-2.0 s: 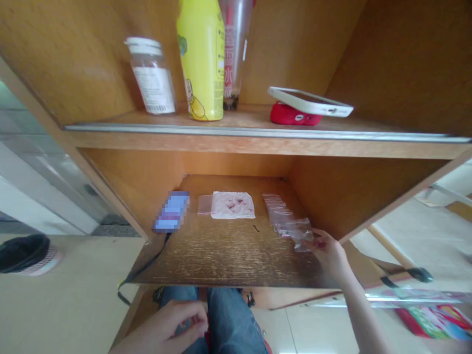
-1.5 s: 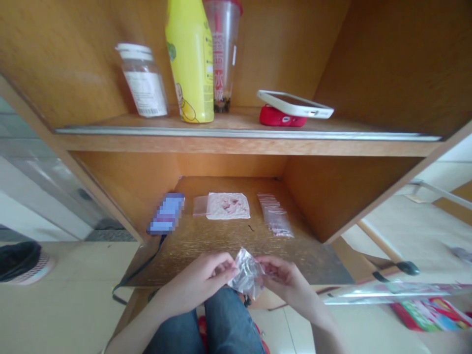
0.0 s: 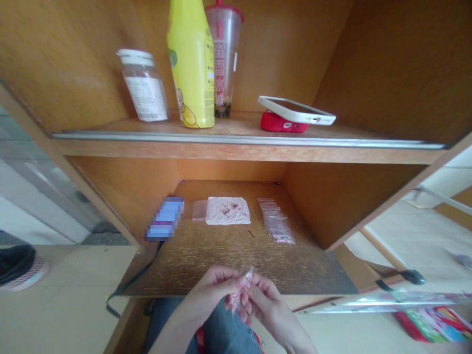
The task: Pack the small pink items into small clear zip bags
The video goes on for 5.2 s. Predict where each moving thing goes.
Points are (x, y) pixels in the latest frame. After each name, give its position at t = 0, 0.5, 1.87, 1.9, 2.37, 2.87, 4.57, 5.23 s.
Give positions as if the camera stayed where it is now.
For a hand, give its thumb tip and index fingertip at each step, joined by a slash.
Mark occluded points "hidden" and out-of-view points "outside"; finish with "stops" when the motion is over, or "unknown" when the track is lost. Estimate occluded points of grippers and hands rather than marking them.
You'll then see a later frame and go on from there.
small clear zip bag: (242, 289) (236, 274) (232, 256) (232, 256) (238, 257) (240, 261) (234, 252) (255, 252)
left hand: (247, 278)/(242, 303) (232, 271)/(227, 275) (221, 267)/(232, 249) (220, 267)/(231, 247) (228, 266)/(239, 263) (227, 269)/(238, 258) unknown
right hand: (242, 279)/(240, 301) (236, 272)/(237, 290) (227, 271)/(225, 283) (227, 271)/(225, 284) (240, 255)/(229, 259) (236, 256)/(229, 256) (217, 256)/(241, 228) (249, 240)/(259, 230)

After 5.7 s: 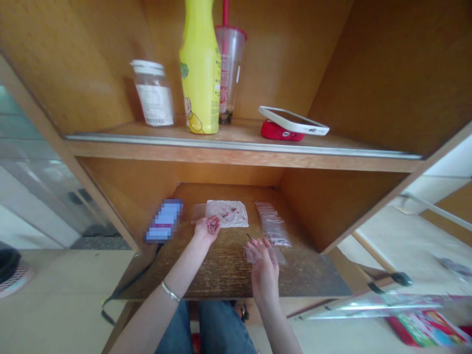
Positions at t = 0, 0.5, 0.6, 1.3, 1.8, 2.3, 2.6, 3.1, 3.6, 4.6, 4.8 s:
small clear zip bag: (263, 255) (262, 254) (262, 254) (258, 248) (246, 233) (234, 222) (231, 221) (235, 221) (236, 219) (232, 217) (231, 218)
handful of small pink items: (212, 225) (212, 220) (212, 219) (222, 212) (225, 212) hidden hidden hidden hidden hidden hidden
left hand: (209, 219)/(213, 214) (209, 214)/(213, 211) (209, 213)/(213, 210) (225, 215)/(227, 213) (239, 240)/(238, 249) (226, 236)/(224, 239) (224, 235)/(219, 240) (227, 237)/(226, 240) (230, 237)/(231, 239) (230, 238)/(233, 234) (224, 234)/(226, 233)
right hand: (261, 243)/(264, 239) (260, 243)/(263, 239) (261, 243)/(263, 240) (260, 237)/(253, 234) (253, 228)/(247, 228) (241, 238)/(241, 239) (241, 240)/(241, 242) (241, 239)/(240, 242) (243, 237)/(241, 242) (232, 236)/(227, 238) (229, 234)/(222, 236)

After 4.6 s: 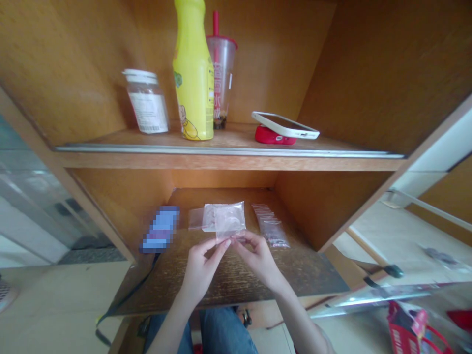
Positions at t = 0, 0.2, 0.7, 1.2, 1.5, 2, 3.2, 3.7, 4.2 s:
small clear zip bag: (230, 221) (230, 223) (206, 213) (197, 215) (196, 218) hidden (196, 220) stops
small clear zip bag: (274, 235) (274, 235) (274, 235) (274, 235) (274, 235) (274, 235) (251, 258) (241, 262) (235, 271)
left hand: (229, 243)/(232, 239) (224, 240)/(225, 238) (202, 223)/(202, 226) (190, 223)/(190, 220) (192, 226)/(187, 222) (201, 221)/(197, 213) (241, 247)/(241, 258) (242, 262)/(240, 266) (239, 257)/(234, 275)
right hand: (232, 241)/(227, 243) (228, 239)/(222, 242) (211, 225)/(211, 232) (205, 223)/(207, 223) (204, 227)/(208, 223) (245, 221)/(249, 214) (255, 246)/(249, 249) (241, 250)/(242, 264) (238, 255)/(234, 272)

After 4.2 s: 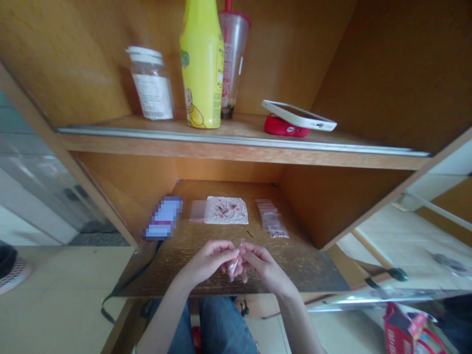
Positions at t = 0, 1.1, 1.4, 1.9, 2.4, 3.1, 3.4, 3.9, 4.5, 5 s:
small clear zip bag: (236, 264) (233, 253) (234, 251) (236, 237) (232, 238) (233, 236) (230, 234) (237, 231) (234, 206) (235, 206)
left hand: (240, 250)/(235, 267) (236, 240)/(232, 252) (239, 240)/(233, 253) (230, 242)/(230, 250) (224, 238)/(224, 245) (221, 243)/(230, 233) (221, 244)/(229, 229) (226, 241)/(230, 238) (228, 224)/(230, 217) (226, 217)/(228, 211)
right hand: (240, 248)/(235, 264) (235, 238)/(233, 253) (234, 238)/(231, 251) (236, 238)/(231, 248) (238, 241)/(233, 246) (233, 243)/(227, 246) (233, 237)/(227, 239) (237, 232)/(234, 233) (233, 211)/(239, 205) (229, 213)/(235, 204)

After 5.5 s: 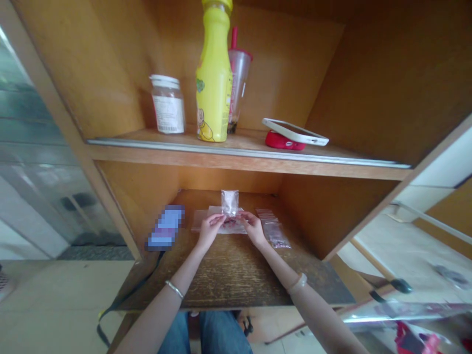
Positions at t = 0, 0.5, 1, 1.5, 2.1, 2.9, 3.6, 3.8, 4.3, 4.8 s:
small clear zip bag: (230, 204) (230, 204) (228, 204) (229, 204) (231, 205) (231, 204) (227, 206) (227, 206) (229, 208) (230, 218)

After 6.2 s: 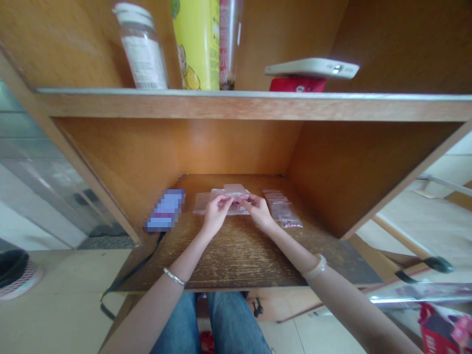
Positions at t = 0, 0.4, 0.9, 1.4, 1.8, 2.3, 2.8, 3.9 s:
small clear zip bag: (236, 193) (237, 194) (233, 195) (211, 185) (203, 201) (207, 203) (203, 202) (203, 202)
small clear zip bag: (287, 216) (287, 216) (287, 216) (287, 216) (287, 216) (287, 216) hidden (247, 202)
left hand: (234, 199)/(233, 200) (235, 200)/(235, 201) (228, 196)/(229, 195) (205, 194)/(203, 189) (194, 208)/(193, 202) (197, 204)/(194, 200) (254, 205)/(254, 201) (244, 201)/(242, 208)
right hand: (238, 199)/(238, 200) (236, 201)/(235, 202) (237, 199)/(231, 197) (230, 198)/(227, 186) (213, 216)/(206, 216) (224, 208)/(218, 204) unknown

